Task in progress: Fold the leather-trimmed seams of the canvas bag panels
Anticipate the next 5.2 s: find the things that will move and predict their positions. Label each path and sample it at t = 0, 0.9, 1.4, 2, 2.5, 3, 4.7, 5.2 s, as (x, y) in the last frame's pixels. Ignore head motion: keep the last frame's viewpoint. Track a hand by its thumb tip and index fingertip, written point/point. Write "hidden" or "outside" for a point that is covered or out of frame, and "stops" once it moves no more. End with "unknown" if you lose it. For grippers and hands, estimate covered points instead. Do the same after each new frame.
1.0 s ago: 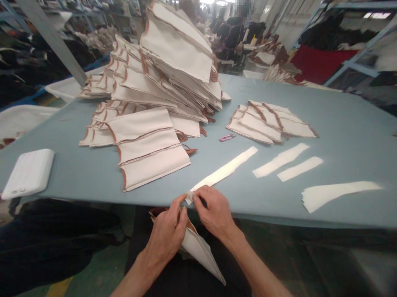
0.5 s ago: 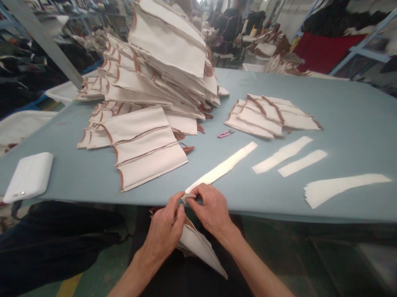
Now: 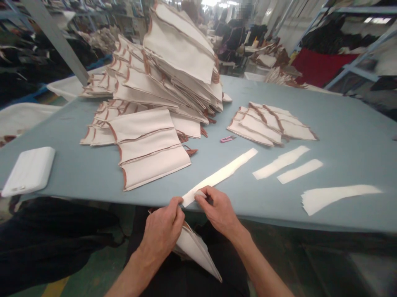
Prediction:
leather-trimmed canvas bag panel: (191, 246) (191, 239) (193, 237) (182, 236) (211, 282) (223, 273) (178, 284) (179, 262)
white tape strip: (223, 172) (246, 153) (244, 153) (235, 152) (220, 241) (210, 236) (217, 292) (219, 258)
left hand: (176, 209)/(182, 202) (183, 208)/(190, 194) (184, 206)/(190, 193) (227, 237)/(228, 230) (208, 234)/(213, 224) (225, 242)/(232, 248) unknown
right hand: (198, 195)/(199, 202) (264, 135)/(267, 136) unknown

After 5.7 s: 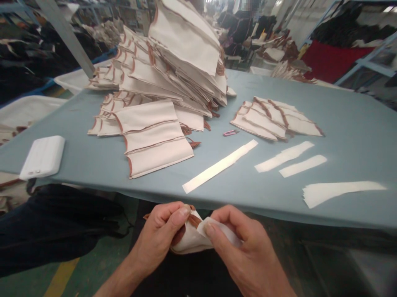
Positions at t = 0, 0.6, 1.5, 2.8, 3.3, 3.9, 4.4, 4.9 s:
leather-trimmed canvas bag panel: (187, 235) (183, 236) (184, 235) (174, 228) (182, 247) (188, 251) (191, 247) (186, 250)
white tape strip: (218, 232) (209, 231) (208, 227) (198, 235) (210, 284) (212, 280) (210, 271) (210, 274)
left hand: (190, 207)/(188, 233) (191, 210)/(181, 237) (189, 210)/(180, 236) (189, 227)/(196, 235) (193, 236)/(203, 245) (187, 233)/(196, 240) (187, 235)/(206, 238) (185, 231)/(199, 230)
right hand: (205, 221)/(209, 236) (199, 223)/(201, 235) (197, 221)/(203, 232) (196, 212)/(201, 228) (205, 244)/(183, 217) (213, 236)/(222, 240) (205, 233)/(214, 242) (211, 230)/(215, 240)

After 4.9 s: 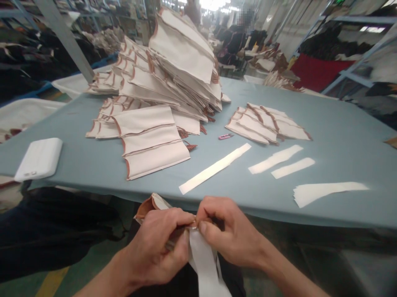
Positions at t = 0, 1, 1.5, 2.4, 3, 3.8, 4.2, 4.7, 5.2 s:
leather-trimmed canvas bag panel: (181, 243) (171, 255) (175, 264) (226, 256) (208, 253) (195, 233) (196, 237) (195, 248) (200, 255)
white tape strip: (203, 264) (187, 276) (198, 279) (268, 248) hidden hidden hidden hidden hidden
left hand: (181, 226)/(194, 224) (184, 242)/(167, 261) (192, 237)/(167, 246) (205, 234)/(206, 243) (197, 244)/(199, 248) (186, 214)/(185, 225) (189, 215)/(183, 225) (189, 218)/(179, 231) (181, 221)/(177, 233)
right hand: (205, 224)/(209, 233) (183, 240)/(211, 250) (177, 236)/(209, 242) (245, 208)/(243, 221) (210, 235)/(219, 240) (200, 203)/(202, 213) (199, 210)/(200, 219) (203, 206)/(204, 222) (205, 218)/(198, 222)

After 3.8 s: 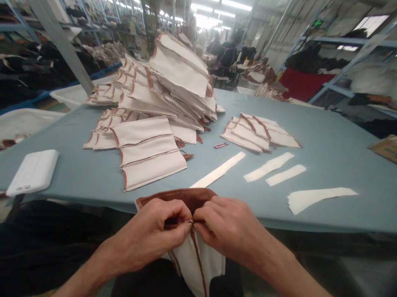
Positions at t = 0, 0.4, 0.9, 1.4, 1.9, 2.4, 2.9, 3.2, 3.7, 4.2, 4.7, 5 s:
leather-trimmed canvas bag panel: (194, 246) (194, 250) (194, 261) (198, 268) (202, 263) (204, 259) (201, 259) (197, 261) (188, 258) (182, 268) (182, 273) (179, 272)
left hand: (185, 226)/(183, 237) (188, 227)/(182, 238) (187, 230)/(178, 244) (180, 233)/(175, 246) (187, 242)/(194, 250) (189, 242)/(197, 247) (186, 241)/(181, 260) (191, 238)/(178, 252) (165, 214)/(164, 239) (168, 250)/(174, 252) (181, 244)/(177, 249) (177, 245)/(171, 252)
right hand: (198, 215)/(200, 225) (197, 222)/(198, 231) (200, 218)/(201, 234) (202, 229)/(196, 234) (206, 243)/(205, 246) (205, 242)/(204, 243) (206, 244)/(203, 249) (193, 239)/(215, 259) (215, 227)/(218, 245) (208, 211)/(212, 224) (186, 248)/(195, 249) (181, 243)/(190, 248)

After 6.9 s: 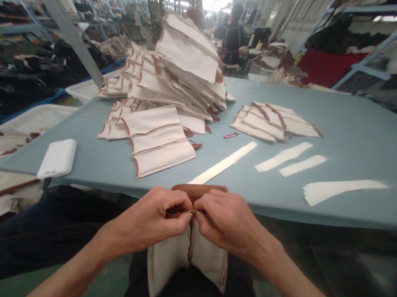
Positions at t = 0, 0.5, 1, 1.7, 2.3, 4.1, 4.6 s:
leather-trimmed canvas bag panel: (189, 241) (188, 243) (192, 246) (194, 247) (191, 248) (190, 260) (190, 261)
left hand: (183, 216)/(178, 226) (185, 213)/(186, 227) (183, 224)/(193, 226) (192, 222)/(188, 232) (193, 222)/(190, 233) (201, 227)/(191, 237) (193, 229)/(186, 242)
right hand: (201, 210)/(199, 219) (200, 217)/(197, 222) (200, 226)/(198, 229) (212, 228)/(201, 232) (200, 221)/(208, 233) (194, 227)/(207, 233) (199, 225)/(216, 241)

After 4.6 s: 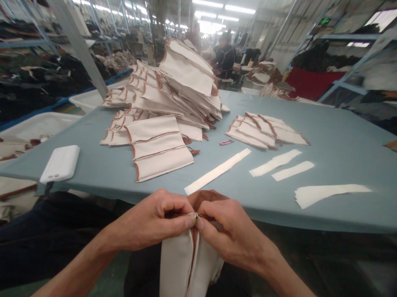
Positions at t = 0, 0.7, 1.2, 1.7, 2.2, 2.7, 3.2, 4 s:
leather-trimmed canvas bag panel: (189, 252) (193, 251) (208, 258) (251, 265) (177, 221) (188, 238) (192, 231) (198, 228)
left hand: (193, 223)/(186, 236) (202, 218)/(184, 228) (211, 180)/(207, 199) (216, 214)/(215, 246) (190, 214)/(189, 236) (180, 217)/(180, 235) (182, 203)/(184, 213) (192, 192)/(192, 181)
right hand: (198, 220)/(213, 233) (201, 215)/(216, 225) (211, 209)/(217, 210) (278, 253)/(274, 257) (190, 220)/(201, 226) (196, 208)/(196, 205) (193, 185)/(192, 187) (201, 180)/(200, 190)

